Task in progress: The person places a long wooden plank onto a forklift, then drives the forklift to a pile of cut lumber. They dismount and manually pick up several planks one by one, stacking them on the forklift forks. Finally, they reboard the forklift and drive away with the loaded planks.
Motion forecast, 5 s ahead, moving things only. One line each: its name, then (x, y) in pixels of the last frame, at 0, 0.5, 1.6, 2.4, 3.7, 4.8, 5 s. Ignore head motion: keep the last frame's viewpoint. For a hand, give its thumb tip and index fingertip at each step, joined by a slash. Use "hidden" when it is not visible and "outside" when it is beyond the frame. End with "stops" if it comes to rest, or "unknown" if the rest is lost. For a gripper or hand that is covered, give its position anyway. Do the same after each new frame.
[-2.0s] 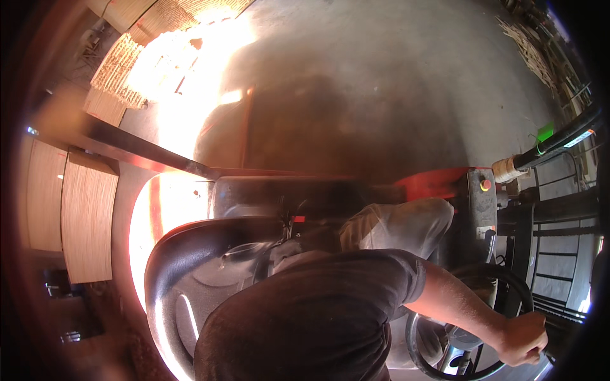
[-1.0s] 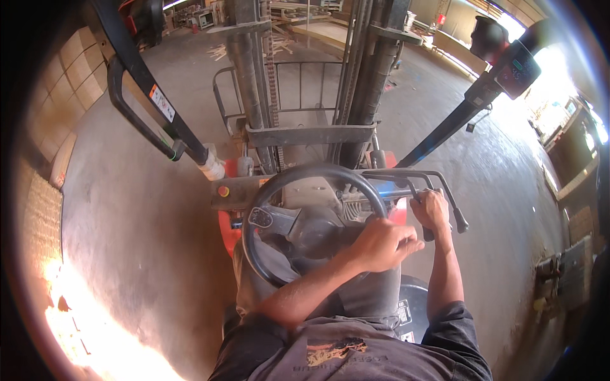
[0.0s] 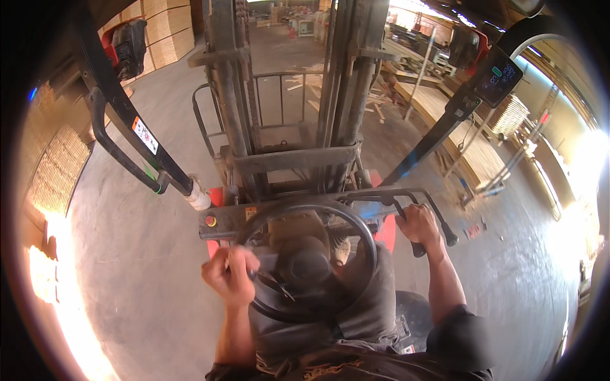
black forklift steering wheel: (306, 261) (215, 264) (289, 174) (317, 164) (308, 173) (297, 122) (288, 105)
short black hydraulic lever: (406, 221) (347, 232) (351, 169) (358, 159) (382, 89) (338, 110) (321, 94)
medium black hydraulic lever: (417, 204) (359, 212) (364, 158) (366, 148) (382, 85) (345, 106) (325, 136)
left hand: (231, 246)/(246, 263) (318, 304)/(301, 297) (260, 141)/(260, 153) (276, 148)/(273, 162) (271, 177)/(277, 191) (281, 127)/(283, 131) (273, 108)/(274, 112)
right hand: (399, 217)/(406, 220) (340, 224)/(350, 227) (350, 170)/(356, 172) (356, 159)/(361, 163) (389, 94)/(389, 92) (344, 121)/(347, 111) (323, 100)/(329, 94)

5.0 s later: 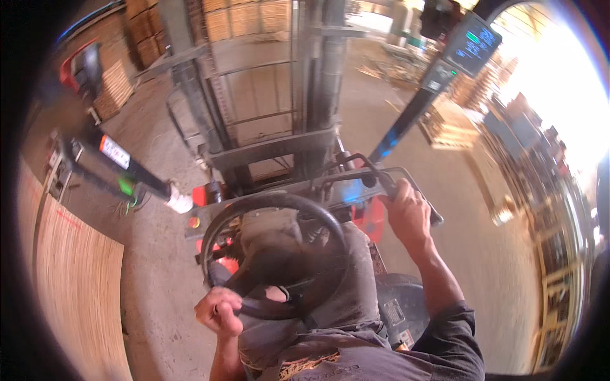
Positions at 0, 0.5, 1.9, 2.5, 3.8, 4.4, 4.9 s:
black forklift steering wheel: (274, 257) (270, 153) (241, 113) (253, 104) (257, 114) (260, 119) (251, 114)
short black hydraulic lever: (383, 181) (349, 121) (293, 84) (306, 80) (307, 82) (313, 85) (312, 87)
medium black hydraulic lever: (396, 186) (396, 186) (302, 78) (313, 72) (314, 76) stops
left hand: (223, 298)/(230, 298) (221, 156)/(226, 159) (220, 119)/(221, 122) (216, 101)/(221, 102) (232, 121)/(230, 120) (218, 109)/(216, 111) (270, 119)/(268, 120)
right hand: (383, 200)/(401, 185) (348, 136)/(360, 122) (294, 87)/(297, 91) (305, 82)/(309, 84) (308, 86)/(312, 88) (313, 88)/(316, 91) (308, 92)/(311, 94)

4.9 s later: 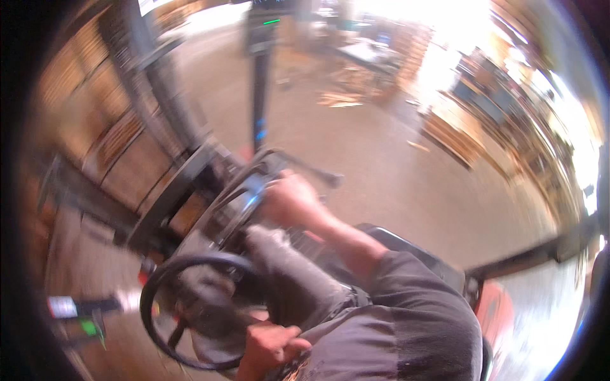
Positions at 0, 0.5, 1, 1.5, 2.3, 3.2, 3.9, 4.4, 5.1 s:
black forklift steering wheel: (212, 311) (192, 290) (214, 272) (209, 254) (224, 270) (184, 276) (170, 275) (164, 275) (165, 274)
short black hydraulic lever: (267, 190) (242, 182) (280, 175) (243, 134) (265, 169) (235, 179) (214, 181) (219, 181) (236, 190)
medium black hydraulic lever: (269, 169) (256, 165) (284, 157) (249, 121) (268, 153) (237, 162) (216, 167) (218, 172) (235, 164)
left hand: (299, 343)/(288, 338) (199, 350)/(203, 337) (171, 336)/(190, 333) (206, 202)/(206, 211) (207, 324)/(221, 327) (251, 288)/(242, 294) (218, 280)/(219, 286) (142, 322)/(147, 314) (178, 314)/(175, 314)
right hand: (269, 208)/(277, 208) (252, 195)/(256, 192) (294, 193)/(289, 169) (251, 143)/(251, 125) (274, 176)/(275, 165) (238, 187)/(238, 178) (224, 188)/(220, 180) (250, 193)/(252, 177) (245, 199)/(245, 190)

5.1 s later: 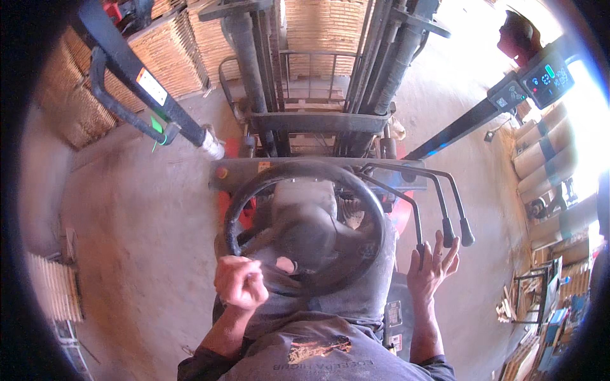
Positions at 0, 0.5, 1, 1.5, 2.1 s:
black forklift steering wheel: (305, 232) (305, 231) (307, 232) (314, 234) (324, 254)
short black hydraulic lever: (418, 231) (420, 230) (414, 216) (402, 179) (409, 184)
medium black hydraulic lever: (445, 217) (445, 218) (438, 216) (427, 183) (428, 183)
left hand: (259, 266)/(255, 261) (405, 229)/(394, 218) (366, 314)/(356, 307) (333, 160)/(327, 160) (381, 270)/(374, 271)
right hand: (420, 253)/(427, 247) (421, 248)/(427, 243) (414, 237)/(423, 232) (411, 201)/(413, 202) (412, 212)/(415, 210)

